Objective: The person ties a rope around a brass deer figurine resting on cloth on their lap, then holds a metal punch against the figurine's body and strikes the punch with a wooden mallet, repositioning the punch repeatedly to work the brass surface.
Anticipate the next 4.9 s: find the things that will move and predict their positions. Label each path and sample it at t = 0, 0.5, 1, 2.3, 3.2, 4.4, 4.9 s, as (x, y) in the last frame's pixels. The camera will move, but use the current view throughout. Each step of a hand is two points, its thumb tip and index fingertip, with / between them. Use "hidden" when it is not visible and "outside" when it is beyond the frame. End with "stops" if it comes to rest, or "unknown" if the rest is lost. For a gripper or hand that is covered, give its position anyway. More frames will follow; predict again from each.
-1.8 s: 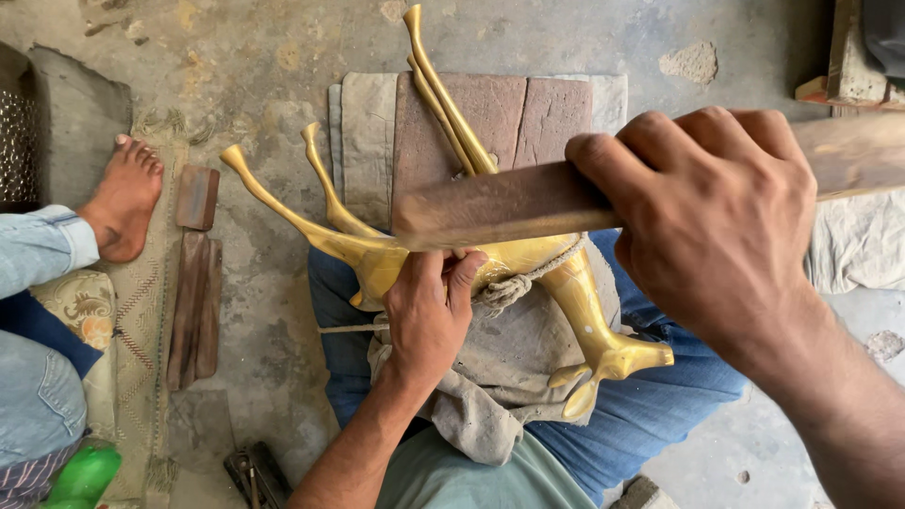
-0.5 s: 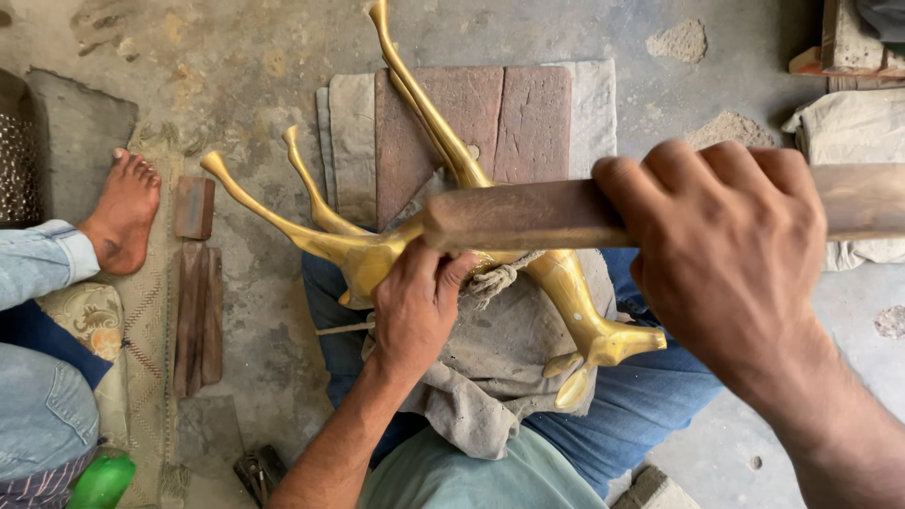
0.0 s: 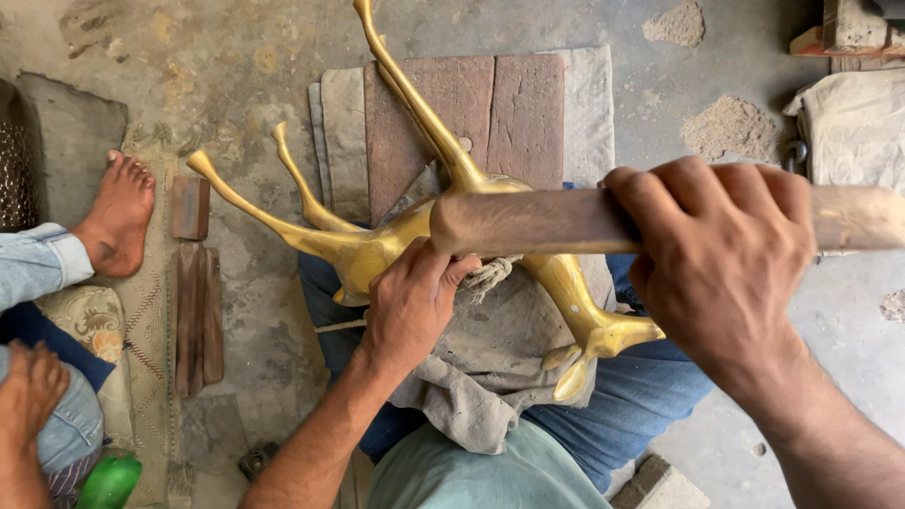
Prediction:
wooden mallet bar: (672, 221) (673, 250) (684, 286) (622, 218) (641, 237) (608, 296) (613, 298)
metal punch: hidden hidden (450, 252) (477, 186) (479, 195) (474, 231) (470, 235)
left hand: (473, 261)/(457, 244) (477, 270)/(467, 241) (456, 249)/(444, 234) (479, 221)/(472, 181) (478, 231)/(481, 185) (471, 250)/(489, 206) (463, 256)/(487, 214)
right hand: (633, 217)/(624, 180) (665, 255)/(653, 210) (682, 294)/(680, 247) (644, 265)/(638, 178) (637, 286)/(667, 196) (619, 333)/(658, 251) (626, 344)/(645, 259)

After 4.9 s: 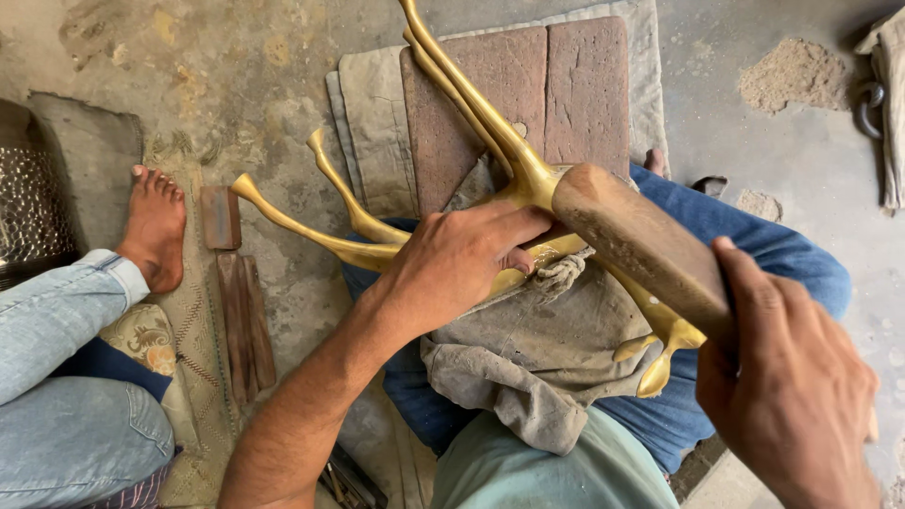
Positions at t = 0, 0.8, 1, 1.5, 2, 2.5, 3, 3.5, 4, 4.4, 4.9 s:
wooden mallet bar: (700, 290) (703, 288) (698, 280) (682, 257) (668, 253) (790, 275) (864, 205) (687, 146) (680, 152) (686, 167) (682, 194)
metal punch: (537, 233) (532, 240) (531, 241) (516, 246) (497, 250) (448, 225) (488, 194) (488, 213) (481, 224) (489, 234) (496, 243)
left hand: (530, 256)/(556, 211) (519, 262)/(537, 220) (516, 266)/(528, 222) (514, 262)/(521, 222) (510, 268)/(494, 234) (485, 237)/(463, 225) (521, 219)/(487, 197) (518, 226)/(485, 208) (515, 228)/(483, 224) (520, 239)/(493, 235) (523, 244)/(499, 235)
right hand: (715, 336)/(741, 248) (717, 325)/(768, 254) (721, 325)/(746, 243) (718, 295)/(734, 198) (710, 285)/(706, 189) (748, 309)/(811, 244) (806, 259)/(827, 254) (725, 147)/(682, 98) (686, 154)/(667, 101) (681, 159)/(654, 122) (726, 201)/(695, 140)

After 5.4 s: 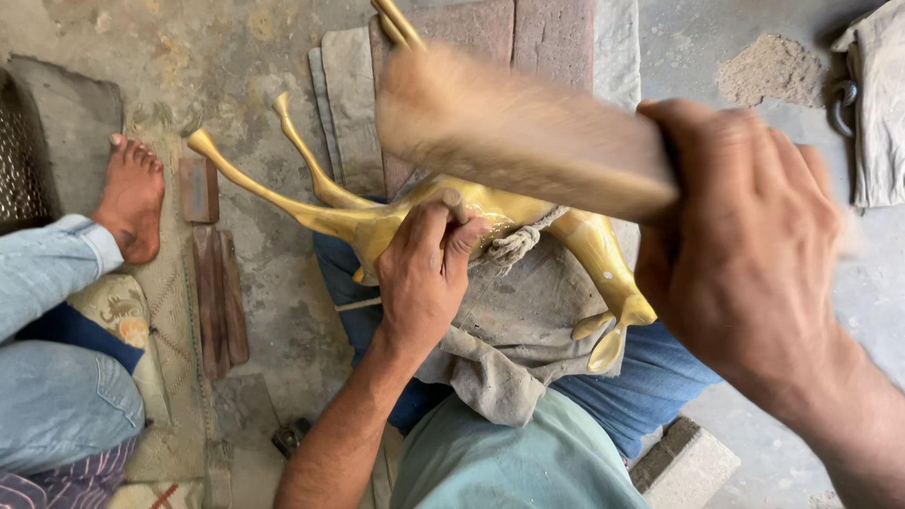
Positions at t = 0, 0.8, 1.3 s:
wooden mallet bar: (622, 167) (698, 223) (675, 233)
left hand: (486, 224)/(465, 210) (491, 232)/(471, 210) (490, 245)/(480, 220)
right hand: (660, 174)/(656, 124) (689, 214)/(694, 153) (706, 233)/(705, 176)

